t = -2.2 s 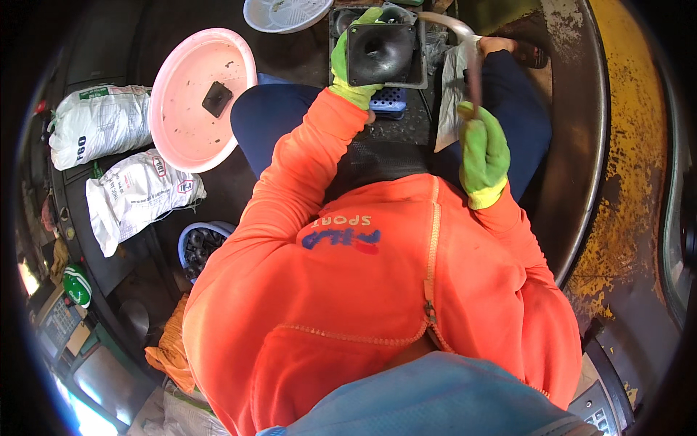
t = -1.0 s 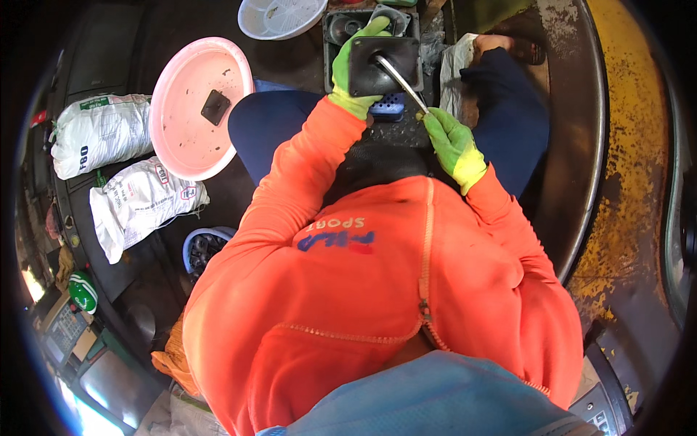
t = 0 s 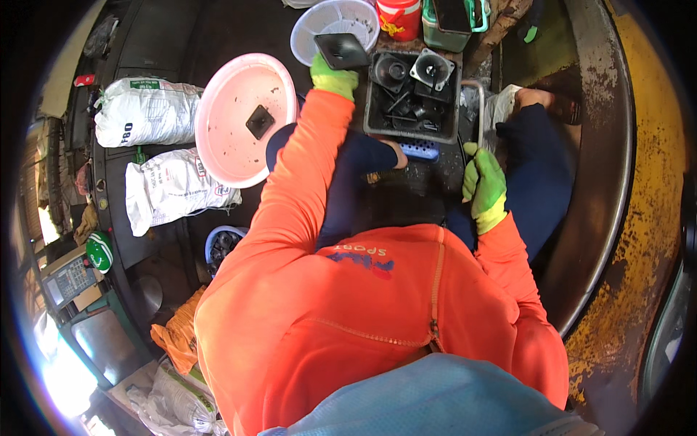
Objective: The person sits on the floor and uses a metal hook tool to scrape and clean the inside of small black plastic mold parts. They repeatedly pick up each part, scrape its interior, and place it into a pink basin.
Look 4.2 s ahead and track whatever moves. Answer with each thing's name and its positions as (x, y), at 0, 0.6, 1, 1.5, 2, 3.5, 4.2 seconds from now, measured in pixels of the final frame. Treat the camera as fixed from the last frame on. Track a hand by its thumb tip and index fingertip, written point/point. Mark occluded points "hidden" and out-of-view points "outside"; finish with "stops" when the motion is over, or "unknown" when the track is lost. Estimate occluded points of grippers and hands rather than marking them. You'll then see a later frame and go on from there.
bent metal hook tool: (481, 113) (468, 118) (477, 116) (464, 115) (435, 117) (434, 128) (455, 111)
black plastic horn-shaped part: (342, 50) (343, 29) stops
black plastic horn-shaped part: (391, 71) (391, 71) (391, 71) (391, 75) (411, 106) (424, 111) (400, 91)
left hand: (351, 57)/(341, 43) (354, 64)/(359, 55) (396, 66)/(394, 46) (394, 66)/(389, 60) (426, 116)/(415, 94) (430, 113)/(421, 95) (415, 88)/(417, 70)
right hand: (482, 150)/(465, 150) (473, 151)/(456, 151) (475, 149)/(461, 147) (468, 145)/(454, 149) (444, 151)/(440, 150) (445, 150)/(450, 158) (463, 166)/(468, 140)

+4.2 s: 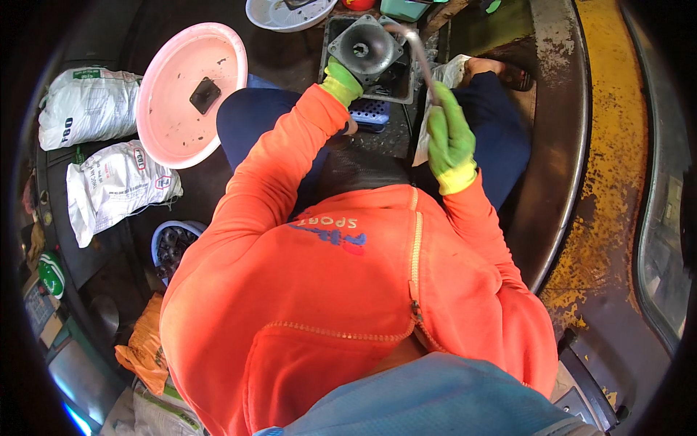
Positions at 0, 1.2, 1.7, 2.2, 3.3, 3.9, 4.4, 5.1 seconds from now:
bent metal hook tool: (424, 63) (409, 79) (408, 83) (407, 79) (426, 71) (459, 75) (456, 75) (435, 71)
black plastic horn-shaped part: (364, 49) (370, 49) (389, 54) (381, 60) (379, 55) (383, 66) (377, 66) (373, 64)
left hand: (377, 47)/(380, 31) (389, 52)/(388, 42) (381, 50)/(397, 41) (372, 44)/(385, 34) (398, 62)/(399, 43) (397, 76)/(400, 52) (397, 62)/(399, 53) (397, 74)/(396, 54)
right hand: (432, 115)/(436, 90) (422, 124)/(418, 107) (425, 120)/(426, 97) (429, 126)/(423, 98) (441, 124)/(445, 93) (453, 132)/(455, 103) (452, 134)/(454, 104) (443, 129)/(449, 99)

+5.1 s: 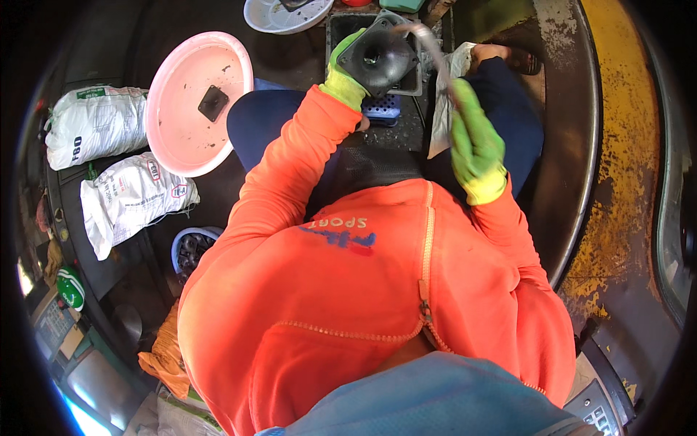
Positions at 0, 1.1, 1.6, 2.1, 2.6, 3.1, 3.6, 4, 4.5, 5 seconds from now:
bent metal hook tool: (440, 60) (425, 73) (397, 80) (412, 61) (417, 63) (439, 66) (412, 51) (392, 42) (355, 79) (357, 56)
black plastic horn-shaped part: (378, 58) (371, 56) (379, 65) (327, 33) (304, 8) stops
gray-rimmed plastic horn-shaped part: (394, 20) (394, 20) (394, 20) (394, 20) (394, 20) (398, 22) (400, 56) (353, 55) (334, 72) (331, 73)
left hand: (403, 66)/(399, 46) (397, 50)/(394, 49) (400, 57)/(394, 50) (323, 21)/(333, 17) (305, 23)/(303, 21) (380, 30)/(367, 28) (402, 72)/(401, 63) (371, 68)/(358, 45) (352, 78)/(338, 59) (354, 78)/(340, 58)
right hand: (454, 119)/(457, 87) (430, 119)/(427, 91) (420, 119)/(413, 94) (425, 100)/(418, 82) (429, 94)/(416, 86) (443, 90)/(427, 91) (425, 53)/(422, 55) (394, 64)/(390, 63) (372, 91)/(376, 93) (374, 90)/(375, 89)

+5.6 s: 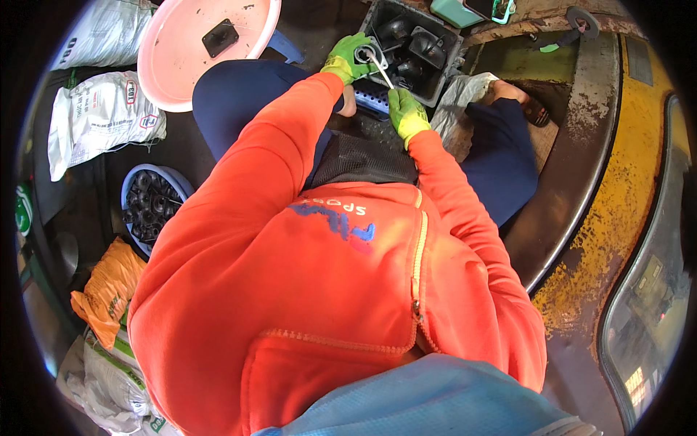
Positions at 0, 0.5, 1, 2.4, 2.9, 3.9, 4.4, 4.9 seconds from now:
bent metal hook tool: (382, 71) (393, 60) (396, 59) (385, 67) (379, 75) (462, 42) (381, 74) (397, 56)
left hand: (375, 68)/(369, 41) (375, 69)/(372, 43) (375, 61)/(366, 35) (341, 57)/(343, 53) (352, 74)/(363, 42) (368, 65)/(367, 42) stops
right hand: (393, 93)/(396, 94) (396, 90)/(399, 91) (404, 89)/(406, 94) (393, 91)/(391, 95) (393, 98)/(394, 102) (411, 90)/(408, 88) (395, 92)/(396, 94) (400, 89)/(403, 91)

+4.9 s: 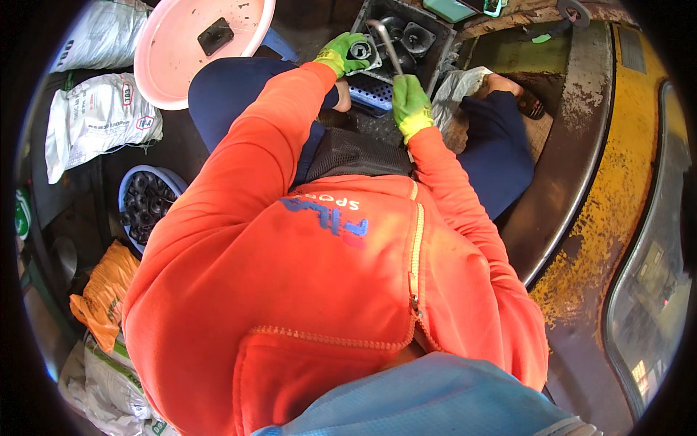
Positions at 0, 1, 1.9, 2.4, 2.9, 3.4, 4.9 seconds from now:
bent metal hook tool: (391, 50) (396, 53) (391, 52) (386, 68) (393, 52) (386, 58) (383, 58)
gray-rimmed plastic horn-shaped part: (362, 52) (362, 52) (362, 54) (362, 54) (363, 56) (364, 54) (356, 68)
left hand: (362, 65)/(364, 40) (363, 63)/(366, 39) (363, 67)/(368, 41) (362, 68)/(366, 41) (364, 71)/(368, 42) (365, 65)/(363, 42) (340, 74)/(358, 42)

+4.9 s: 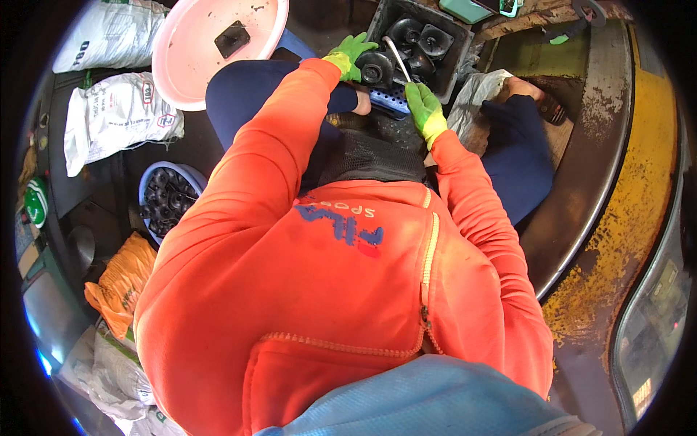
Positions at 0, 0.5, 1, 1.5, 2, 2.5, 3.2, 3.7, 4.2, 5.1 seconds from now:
bent metal hook tool: (400, 61) (399, 71) (397, 65) (413, 43) (395, 72) (413, 53) (405, 65) (403, 63) (398, 80) (442, 64)
gray-rimmed plastic horn-shaped part: (374, 71) (380, 57) (379, 55) (379, 55) (379, 57) (380, 58) (379, 59) (379, 61) (379, 62) outside
left hand: (357, 77)/(375, 44) (373, 75)/(377, 38) (384, 70)/(383, 40) (382, 71)/(384, 40) (382, 72)/(384, 40) (382, 74)/(386, 43) (380, 74)/(384, 43) (379, 76)/(384, 43) (380, 78)/(384, 45) outside
right hand: (407, 89)/(404, 94) (407, 92)/(407, 99) (409, 85)/(411, 90) (412, 87)/(411, 85) (404, 92)/(410, 98) (407, 92)/(409, 92) (405, 94)/(407, 98) (413, 96)/(415, 100) (408, 100)/(415, 105) (436, 102)/(432, 100)

